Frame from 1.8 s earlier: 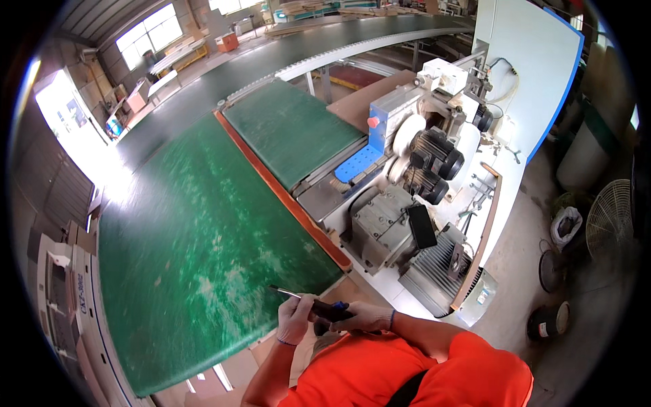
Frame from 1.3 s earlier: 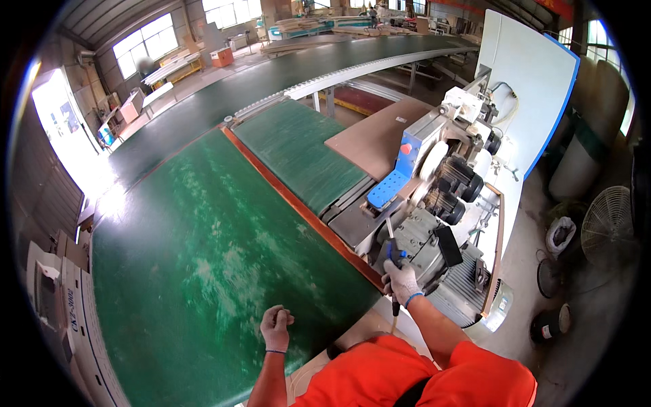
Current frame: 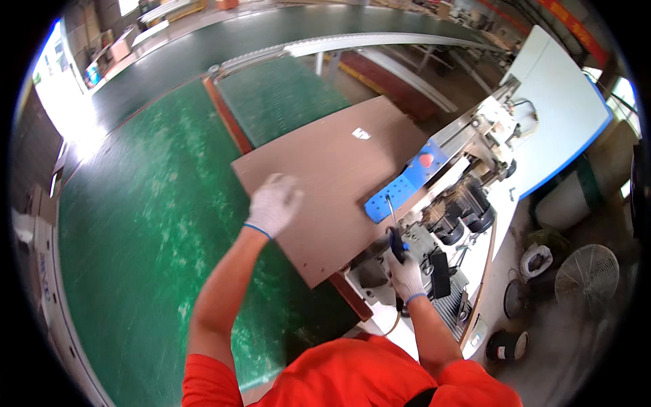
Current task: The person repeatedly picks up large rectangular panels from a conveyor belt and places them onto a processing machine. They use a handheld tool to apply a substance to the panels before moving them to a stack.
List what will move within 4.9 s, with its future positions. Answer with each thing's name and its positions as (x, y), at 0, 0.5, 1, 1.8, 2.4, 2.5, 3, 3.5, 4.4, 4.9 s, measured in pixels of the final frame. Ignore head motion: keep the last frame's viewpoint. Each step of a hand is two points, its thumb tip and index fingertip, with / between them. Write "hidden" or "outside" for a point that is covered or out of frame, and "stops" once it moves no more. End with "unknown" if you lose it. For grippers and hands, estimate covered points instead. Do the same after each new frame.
blue and black air blow gun: (397, 244) (384, 309) (362, 305) (354, 377) outside outside hidden outside (350, 380) (296, 368)
pinkish-brown wooden panel: (331, 183) (312, 202) (288, 262) outside hidden hidden hidden hidden hidden hidden
left hand: (298, 192)/(294, 181) (226, 175)/(219, 179) (190, 249)/(184, 254) outside unknown
right hand: (389, 255)/(390, 263) (376, 319)/(381, 329) (359, 315)/(358, 325) (356, 384)/(353, 387) outside outside unknown

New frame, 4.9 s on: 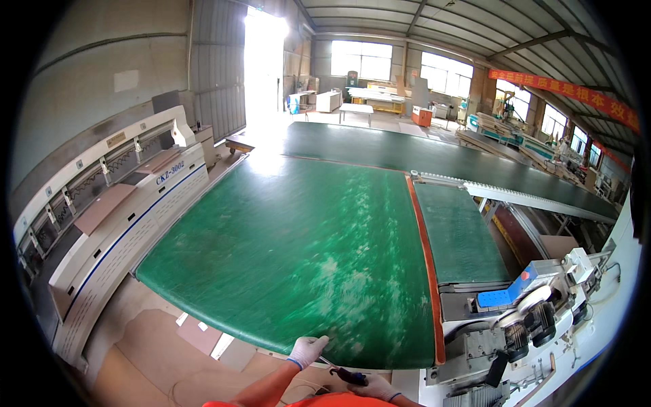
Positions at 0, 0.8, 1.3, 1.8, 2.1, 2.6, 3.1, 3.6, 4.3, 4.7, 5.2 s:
blue and black air blow gun: (349, 376) (371, 377) (394, 380) (400, 366) (400, 362) (439, 350) (464, 341) (462, 321) (461, 347) (424, 354) (422, 392)
pinkish-brown wooden panel: (558, 245) (558, 245) (558, 245) (558, 245) (558, 245) (558, 245) (558, 245) (558, 245) (452, 244) (444, 253) (427, 347)
left hand: (327, 338)/(321, 352) (354, 341)/(345, 355) (386, 342)/(376, 355) (395, 323)/(384, 334) (394, 315)/(380, 324) (395, 301)/(381, 307) (386, 292)/(372, 298) (404, 265)/(398, 266) (400, 231)/(392, 221) (369, 245)/(359, 241) (296, 326)/(278, 325)
right hand: (347, 388)/(349, 382) (370, 388)/(370, 382) (393, 391)/(390, 387) (394, 373)/(394, 373) (393, 371)/(393, 372) (435, 350)/(430, 357) (458, 341)/(457, 355) (457, 324)/(461, 333) (452, 345)/(456, 358) (419, 356)/(414, 367) (419, 394)/(415, 393)

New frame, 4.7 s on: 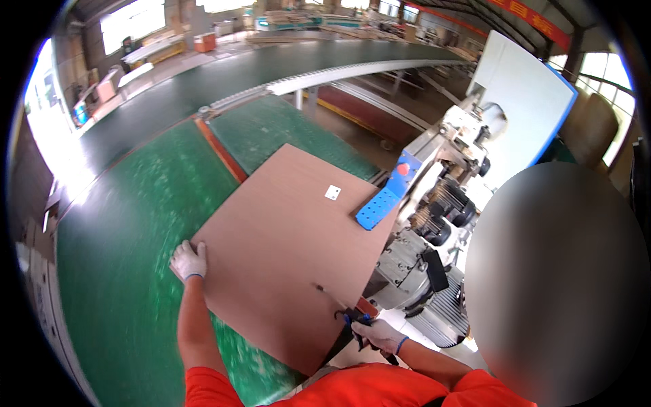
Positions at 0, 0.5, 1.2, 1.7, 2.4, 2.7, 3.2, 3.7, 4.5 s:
blue and black air blow gun: (355, 318) (387, 344) outside hidden hidden outside (433, 351) (489, 369) (566, 301)
pinkish-brown wooden panel: (288, 252) (348, 379) hidden hidden hidden hidden hidden hidden hidden
left hand: (201, 244)/(189, 247) (230, 385)/(220, 393) unknown
right hand: (353, 326)/(358, 335) (387, 349)/(381, 347) outside unknown

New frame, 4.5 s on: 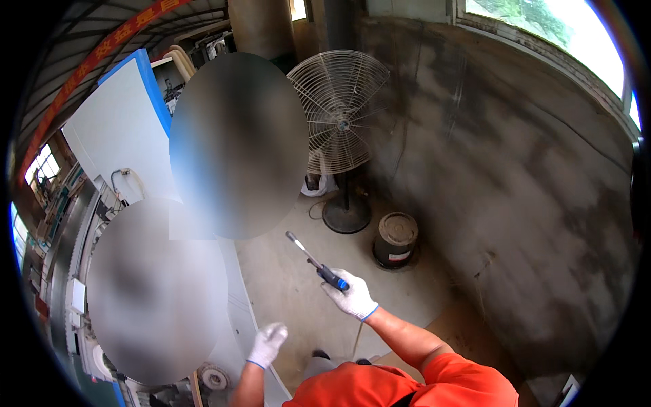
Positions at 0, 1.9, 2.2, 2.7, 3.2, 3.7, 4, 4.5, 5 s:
blue and black air blow gun: (330, 277) (375, 269) (380, 253) (363, 206) (305, 281) hidden hidden hidden hidden
pedestal fan with wire cage: (336, 114) (355, 104) (349, 94) (357, 118) stops
left hand: (283, 330)/(282, 325) (347, 120)/(352, 120) (336, 114)/(343, 116) (256, 188)/(257, 190) outside unknown
right hand: (324, 286)/(328, 273) (377, 264)/(371, 267) (380, 249)/(374, 252) (353, 208)/(357, 209) (307, 290)/(305, 282) unknown

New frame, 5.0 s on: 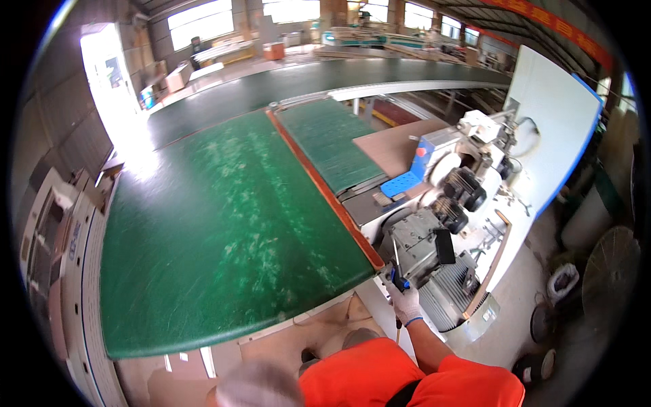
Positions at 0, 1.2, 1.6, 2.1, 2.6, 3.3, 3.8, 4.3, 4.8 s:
blue and black air blow gun: (399, 280) (356, 190) (400, 201) (394, 221) (375, 226) (379, 310) (319, 400) hidden hidden
pinkish-brown wooden panel: (397, 149) (397, 149) (397, 149) (332, 209) (318, 235) (318, 299) outside hidden hidden
left hand: outside/(280, 406) (290, 288)/(286, 285) (291, 190)/(288, 186) (270, 182)/(263, 185) (236, 240)/(229, 245) (240, 351)/(241, 362) outside unknown
right hand: (390, 285)/(392, 286) (356, 197)/(364, 204) (393, 203)/(405, 216) (388, 225)/(399, 238) (376, 230)/(387, 238) (380, 307)/(380, 312) (320, 406)/(319, 402) unknown

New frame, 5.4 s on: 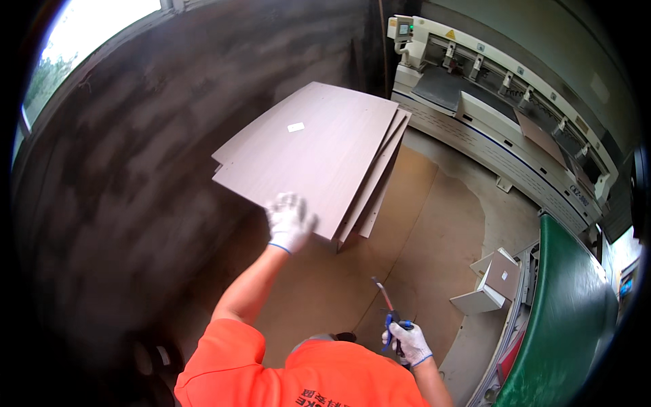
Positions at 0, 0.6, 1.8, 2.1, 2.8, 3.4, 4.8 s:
blue and black air blow gun: (395, 323) (420, 340) outside outside outside outside outside
pinkish-brown wooden panel: (310, 155) (312, 156) (367, 133) hidden hidden hidden hidden
left hand: (312, 216)/(297, 198) (239, 193)/(231, 189) (381, 344)/(379, 343) (432, 335)/(430, 335) outside unknown
right hand: (391, 326)/(389, 328) (414, 343)/(414, 344) outside outside outside outside outside

